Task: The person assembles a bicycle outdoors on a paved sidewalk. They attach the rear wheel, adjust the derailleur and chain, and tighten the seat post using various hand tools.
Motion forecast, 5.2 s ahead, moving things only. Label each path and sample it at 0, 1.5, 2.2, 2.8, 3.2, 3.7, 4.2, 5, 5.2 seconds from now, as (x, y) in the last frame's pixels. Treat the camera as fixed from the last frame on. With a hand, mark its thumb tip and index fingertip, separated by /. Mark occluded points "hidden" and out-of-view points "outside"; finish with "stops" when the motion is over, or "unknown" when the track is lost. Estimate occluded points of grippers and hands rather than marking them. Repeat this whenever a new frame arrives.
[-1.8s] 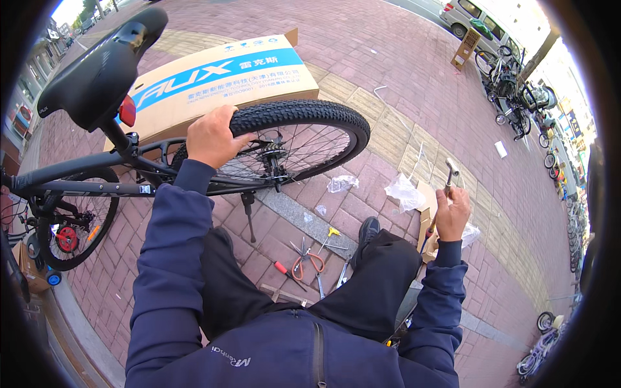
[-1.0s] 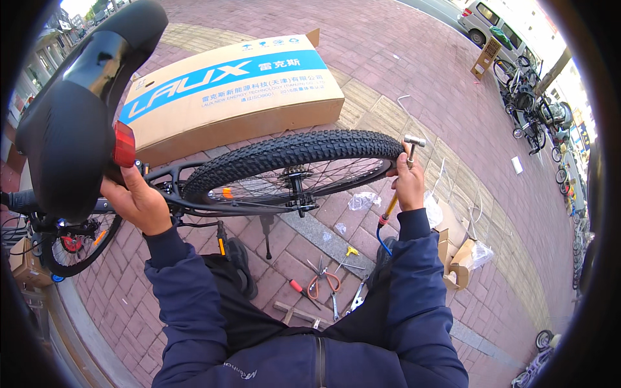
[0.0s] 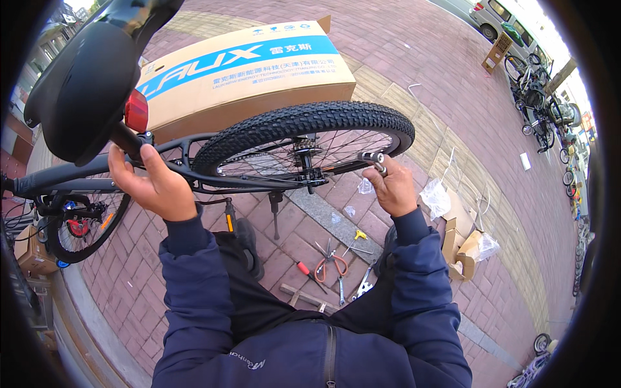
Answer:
yellow tire inflator with metal nozzle and blue hose: (380, 169) (353, 187) (360, 184) (363, 182) (363, 182) (363, 184) (341, 173) (327, 160) (329, 164)
left hand: (148, 150)/(124, 144) (304, 134)/(311, 147) (310, 135)/(321, 146) (310, 133)/(320, 141) (309, 133)/(317, 140) (311, 136)/(318, 138) (327, 173)/(322, 164) (309, 141)/(303, 137) (306, 138)/(307, 143)
right hand: (363, 171)/(371, 163) (339, 193)/(350, 194) (346, 190)/(347, 185) (349, 189)/(350, 184) (349, 189)/(350, 184) (349, 189)/(350, 184) (333, 181)/(347, 183) (328, 167)/(332, 174) (329, 169)/(333, 176)

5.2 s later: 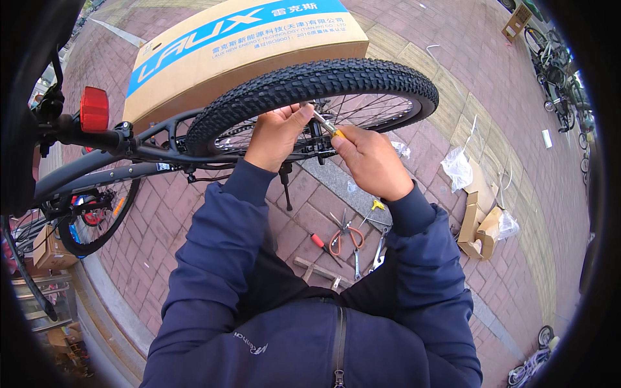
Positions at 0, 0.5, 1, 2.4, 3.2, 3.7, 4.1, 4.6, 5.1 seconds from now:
yellow tire inflator with metal nozzle and blue hose: (338, 134) (334, 138) (343, 159) (327, 159) (324, 174) (322, 183) stops
left hand: (310, 105)/(312, 110) (305, 101)/(317, 108) (264, 99)/(315, 108) (268, 114)/(272, 121) (298, 73)/(270, 79) (301, 73)/(272, 80) stops
right hand: (337, 140)/(343, 148) (334, 144)/(336, 151) (332, 135)/(320, 141) (315, 121)/(297, 132) unknown

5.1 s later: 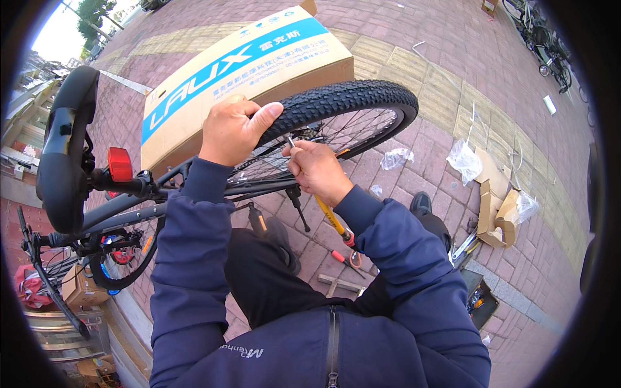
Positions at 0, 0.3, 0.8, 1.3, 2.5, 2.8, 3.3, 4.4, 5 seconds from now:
black mountain bicycle: (155, 191) (153, 192) (158, 201) (157, 192) (143, 189) (143, 189) (145, 188) (150, 192) (150, 191)
yellow tire inflator with metal nozzle and blue hose: (320, 201) (336, 195) (309, 176) (299, 175) (310, 128) (308, 129) (301, 133) (314, 136) (314, 132)
left hand: (281, 110)/(262, 120) (282, 107)/(272, 127) (284, 117)/(286, 128) (287, 124)/(284, 126) (273, 108)/(281, 118) (274, 108)/(282, 118) (277, 109)/(282, 116) (281, 114)/(285, 124) (280, 111)/(283, 123)
right hand: (292, 153)/(287, 163) (309, 149)/(317, 168) (299, 118)/(303, 129) (298, 116)/(300, 122) (291, 134)/(296, 135) (291, 133)/(299, 137) (295, 136)/(302, 144) (285, 125)/(298, 120) (286, 125)/(297, 121)

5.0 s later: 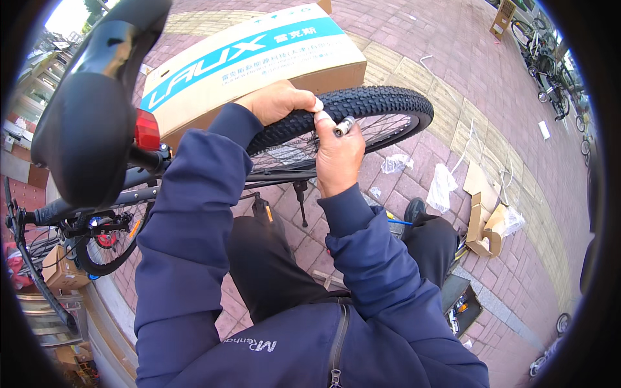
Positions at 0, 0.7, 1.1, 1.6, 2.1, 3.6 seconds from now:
black mountain bicycle: (157, 170) (173, 177) (176, 182) (172, 172) (184, 174) (261, 169)
yellow tire inflator with metal nozzle and blue hose: (343, 128) (373, 79) (358, 77) (370, 87) (452, 256) hidden
left hand: (313, 103)/(311, 115) (315, 114)/(298, 110) (320, 107)/(309, 121) (312, 101)/(299, 105) (308, 168)/(313, 177) (299, 114)/(298, 125)
right hand: (318, 118)/(326, 115) (345, 92)/(357, 85) (342, 104)/(360, 98) (353, 105)/(361, 96) (448, 243)/(451, 246) (310, 116)/(317, 108)

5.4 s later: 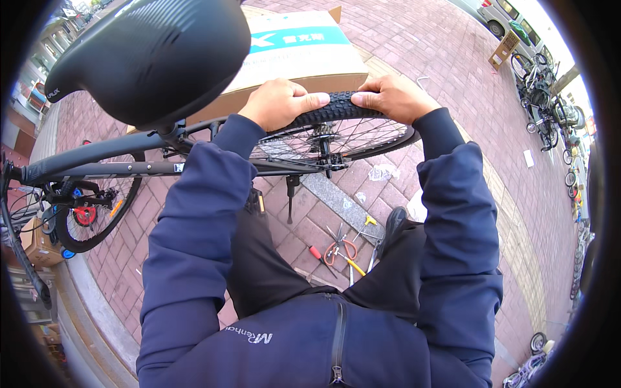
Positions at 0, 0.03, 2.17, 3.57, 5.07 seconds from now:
small yellow-handled tool: (370, 221) (370, 221) (370, 221) (385, 141) (348, 161)
left hand: (323, 100)/(302, 109) (323, 100)/(303, 109) (293, 190)/(304, 181) (344, 105)/(328, 105) (349, 94)/(319, 103)
right hand: (351, 96)/(360, 97) (353, 97)/(361, 97) (371, 206)/(374, 209) (371, 117)/(357, 123) (348, 155)/(335, 164)

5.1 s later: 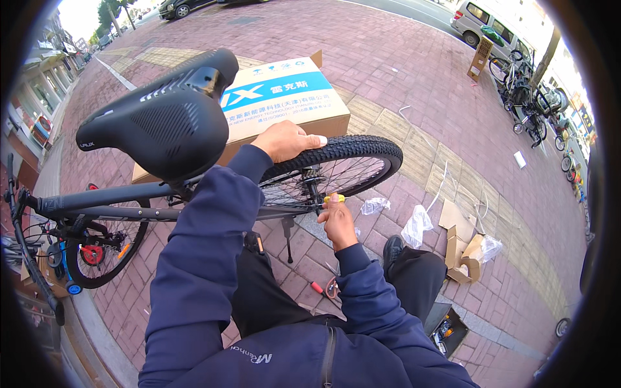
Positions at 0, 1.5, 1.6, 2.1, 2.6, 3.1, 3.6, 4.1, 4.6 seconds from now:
black mountain bicycle: (184, 194) (177, 186) (177, 185) (186, 190) (186, 190) (179, 186) (178, 182) (182, 186) (184, 189)
small yellow-handled tool: (334, 199) (307, 167) (307, 167) (346, 244) (374, 261) stops
left hand: (324, 141)/(301, 151) (324, 144)/(311, 153) (322, 143)/(310, 152) (286, 111)/(288, 113) (292, 207)/(306, 210) (277, 158)/(277, 144) (305, 153)/(293, 139) (319, 153)/(307, 147) (318, 154)/(303, 142)
right hand: (332, 194)/(322, 203) (301, 173)/(304, 171) (302, 172)/(305, 170) (344, 242)/(349, 239) (302, 232)/(302, 229) (301, 188)/(294, 187) (301, 157)/(299, 161) (312, 161)/(308, 157) (312, 160)/(306, 161)

